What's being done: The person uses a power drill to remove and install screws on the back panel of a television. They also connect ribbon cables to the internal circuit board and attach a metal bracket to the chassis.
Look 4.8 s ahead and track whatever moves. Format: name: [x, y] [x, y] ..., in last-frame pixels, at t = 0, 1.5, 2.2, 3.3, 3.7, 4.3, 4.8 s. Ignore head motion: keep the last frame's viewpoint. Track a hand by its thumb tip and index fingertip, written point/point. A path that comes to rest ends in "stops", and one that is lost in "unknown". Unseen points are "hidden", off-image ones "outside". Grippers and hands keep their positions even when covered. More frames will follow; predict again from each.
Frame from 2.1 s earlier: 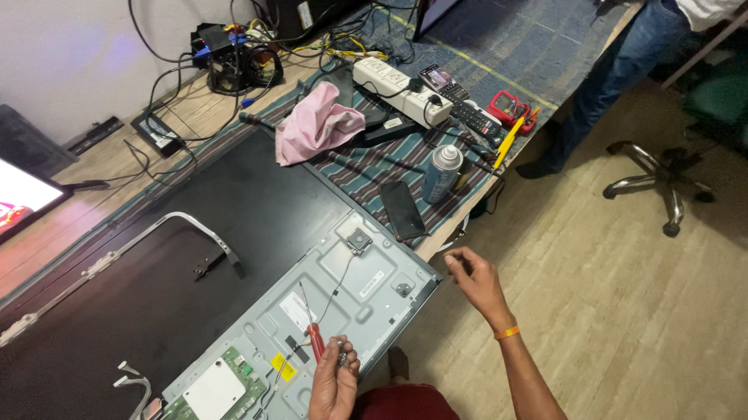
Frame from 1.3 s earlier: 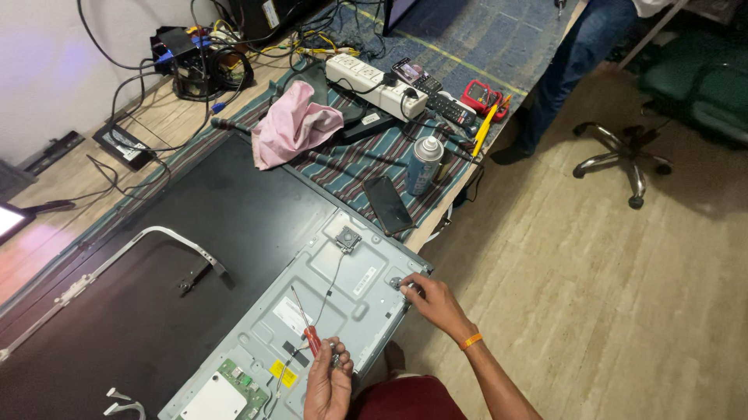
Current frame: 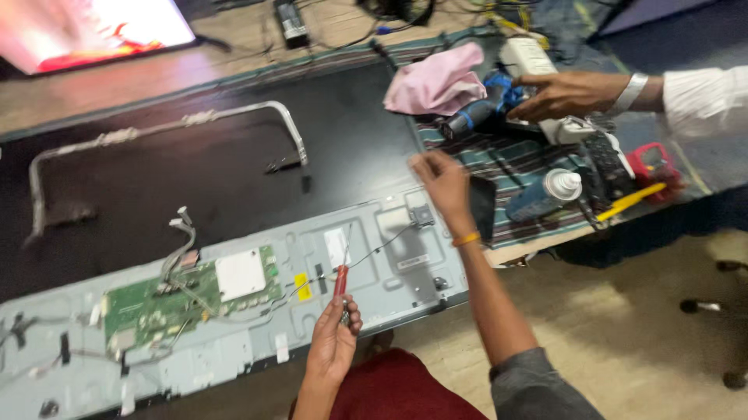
red-handled screwdriver: [341, 278] [285, 340] stops
blue and black cordless drill: [491, 103] [383, 235] [227, 405] [234, 392] [191, 365] [150, 353] [93, 359]
left hand: [338, 301]/[347, 299] [225, 355]/[235, 347] [99, 414]/[113, 404] [100, 392]/[120, 380] [138, 385]/[155, 371] [153, 373]/[163, 367] [118, 400]/[140, 388]
right hand: [416, 162]/[421, 164] [351, 244]/[366, 213] outside/[207, 414] outside/[211, 407] [149, 417]/[162, 383] [113, 402]/[106, 352] [59, 397]/[56, 363]

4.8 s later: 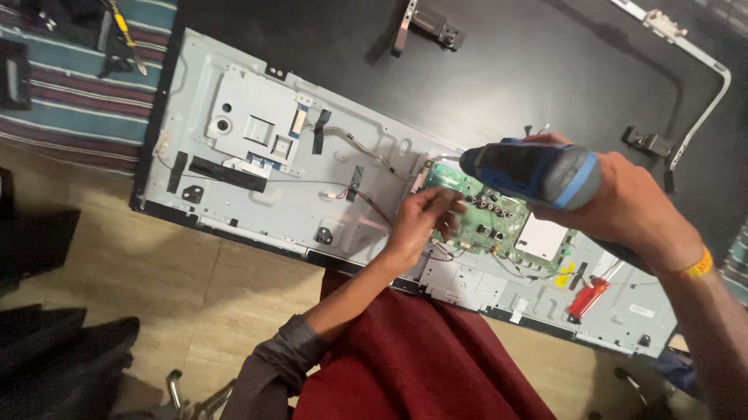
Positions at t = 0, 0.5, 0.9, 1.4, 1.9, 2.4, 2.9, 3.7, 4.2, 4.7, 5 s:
blue and black cordless drill: [535, 175] [574, 282] [566, 342] [563, 338] [571, 341] [571, 338] [566, 339] [612, 270] [610, 213] [619, 268] [590, 329]
handful of small screws: hidden hidden hidden hidden hidden hidden hidden [460, 226] [464, 220] [468, 213] [470, 211]
left hand: [449, 193]/[462, 197] [435, 163]/[443, 169] [469, 173]/[471, 184] [479, 180]/[481, 202] [479, 188]/[482, 206] [485, 192]/[485, 209] [491, 184]/[501, 214] [467, 213]/[481, 211] [477, 214]/[488, 211] [478, 199]/[484, 199] [481, 187]/[491, 199]
right hand: [524, 207]/[524, 150] [531, 296]/[554, 265] [525, 347]/[538, 330] [526, 345]/[538, 328] [537, 347]/[543, 333] [539, 348]/[543, 331] [540, 342]/[564, 315] [589, 290]/[603, 271] [606, 251]/[618, 234] [590, 288]/[623, 245] [554, 339]/[573, 317]

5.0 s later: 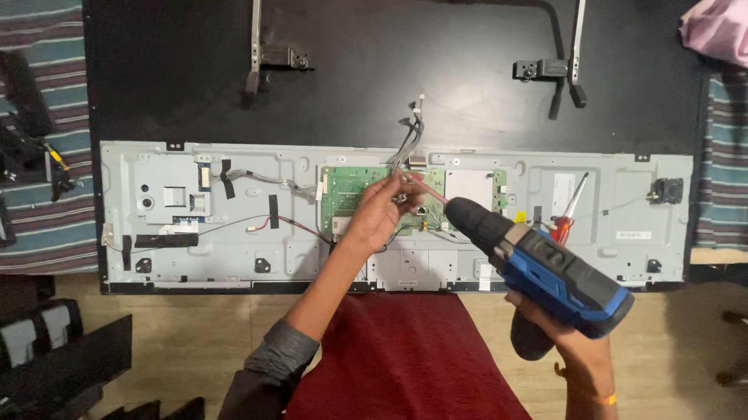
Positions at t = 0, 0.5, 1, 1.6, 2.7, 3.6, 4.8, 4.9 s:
blue and black cordless drill: [549, 276] [551, 284] [543, 286] [579, 256] [594, 150] [536, 284] [536, 293] [529, 298]
left hand: [396, 173]/[415, 180] [405, 175]/[424, 188] [409, 175]/[426, 191] [420, 189]/[434, 186] [436, 204]/[448, 204] [393, 175]/[399, 176] [409, 175]/[422, 180] [412, 174]/[425, 181]
right hand: [513, 299]/[531, 269] [515, 308]/[529, 287] [515, 306]/[540, 262] [542, 276]/[560, 253] [582, 191]/[590, 164] [502, 308]/[516, 289] [505, 305]/[535, 268] [503, 304]/[537, 262]

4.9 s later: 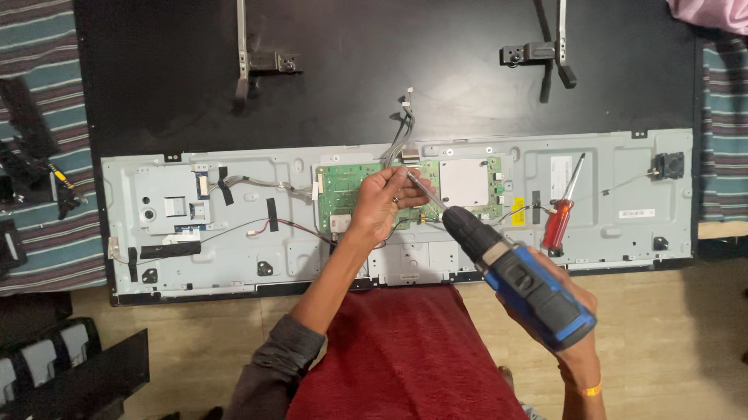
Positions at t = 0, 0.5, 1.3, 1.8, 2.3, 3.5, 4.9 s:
blue and black cordless drill: [526, 287] [601, 264] [611, 228] [612, 200] [566, 266] [530, 293] [590, 318]
left hand: [403, 169]/[417, 174] [398, 184]/[412, 184] [425, 202]/[438, 193] [416, 198]/[431, 187] [394, 186]/[401, 185] [375, 169]/[387, 179] [417, 198]/[431, 213]
right hand: [500, 294]/[532, 249] [565, 288]/[597, 255] [591, 265]/[607, 240] [599, 240]/[618, 210] [530, 287]/[561, 244] [490, 313]/[520, 275] [557, 342]/[571, 319]

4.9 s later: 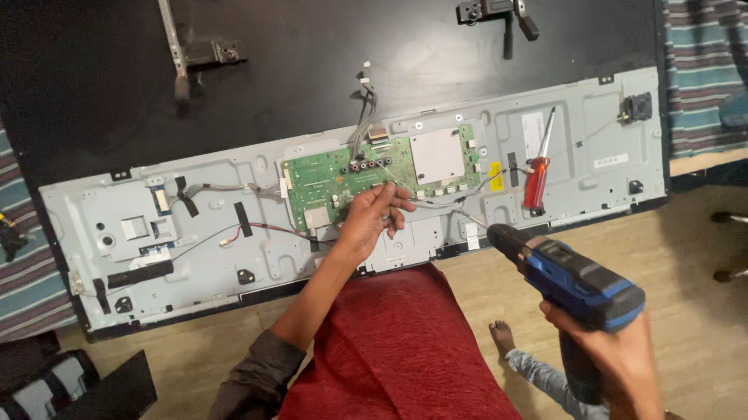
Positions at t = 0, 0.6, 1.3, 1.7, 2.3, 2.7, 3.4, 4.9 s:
blue and black cordless drill: [573, 280] [549, 232] [552, 273] [482, 273] [457, 250] [431, 213] [527, 154] [470, 196]
left hand: [389, 186]/[406, 199] [409, 205]/[419, 206] [362, 181]/[382, 193] [326, 175]/[347, 181] [288, 186]/[310, 184] [338, 165]/[360, 160] [310, 211]/[315, 204] [290, 189]/[293, 177]
right hand: [545, 309]/[554, 284] [541, 259]/[546, 210] [537, 307]/[548, 243] [455, 304]/[475, 244] [428, 266]/[434, 209] [392, 238]/[386, 190] [524, 206]/[512, 162] [468, 239]/[447, 166]

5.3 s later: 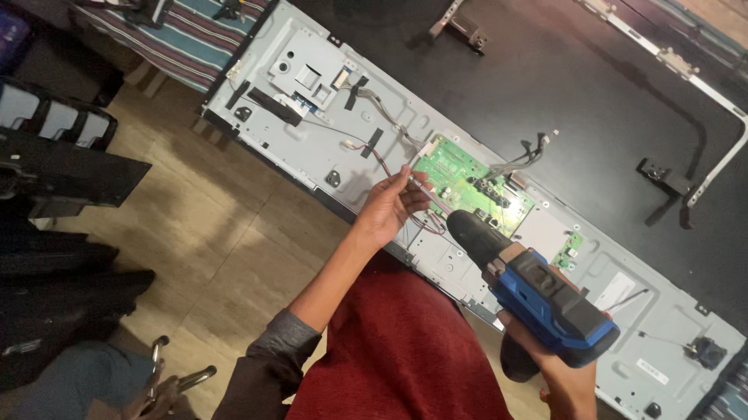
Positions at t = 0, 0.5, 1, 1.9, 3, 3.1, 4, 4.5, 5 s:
blue and black cordless drill: [542, 299] [533, 295] [529, 293] [534, 273] [539, 264] [546, 269] [519, 247] [496, 203] [610, 222]
left hand: [403, 171]/[420, 179] [397, 172]/[414, 181] [400, 175]/[413, 186] [397, 170]/[416, 177] [413, 210]/[408, 198] [427, 228]/[433, 208] [436, 256]/[427, 251] [440, 251]/[430, 245] [440, 220]/[439, 209]
right hand: [505, 322]/[532, 287] [495, 313]/[524, 272] [500, 312]/[530, 262] [499, 296]/[510, 270] [517, 296]/[535, 259] [521, 301]/[540, 264] [499, 276]/[516, 237] [491, 233]/[497, 188] [579, 252]/[624, 194]

